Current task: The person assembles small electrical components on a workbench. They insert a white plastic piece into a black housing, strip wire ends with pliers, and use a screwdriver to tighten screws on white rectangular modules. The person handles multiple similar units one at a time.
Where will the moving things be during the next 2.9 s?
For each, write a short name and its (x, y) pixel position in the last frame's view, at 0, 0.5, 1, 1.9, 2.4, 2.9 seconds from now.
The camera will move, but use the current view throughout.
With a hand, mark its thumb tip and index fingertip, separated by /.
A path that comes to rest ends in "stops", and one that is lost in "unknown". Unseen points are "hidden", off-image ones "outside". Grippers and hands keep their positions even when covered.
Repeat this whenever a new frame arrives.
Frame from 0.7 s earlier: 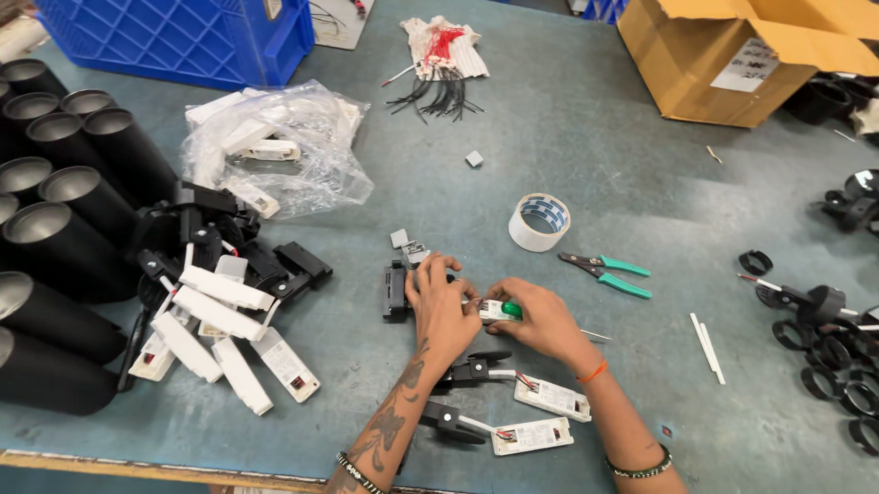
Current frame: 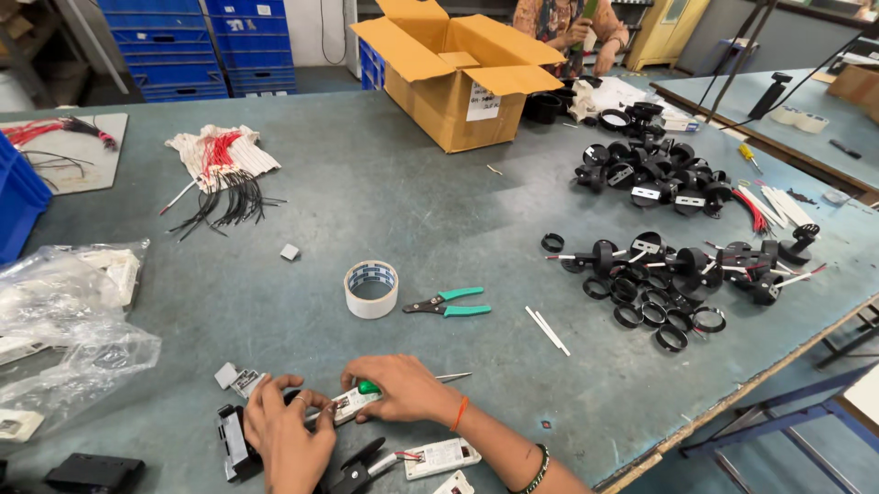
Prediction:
right hand: (357, 423)/(352, 385) (356, 427)/(353, 391) (357, 429)/(354, 392) (344, 436)/(341, 399) stops

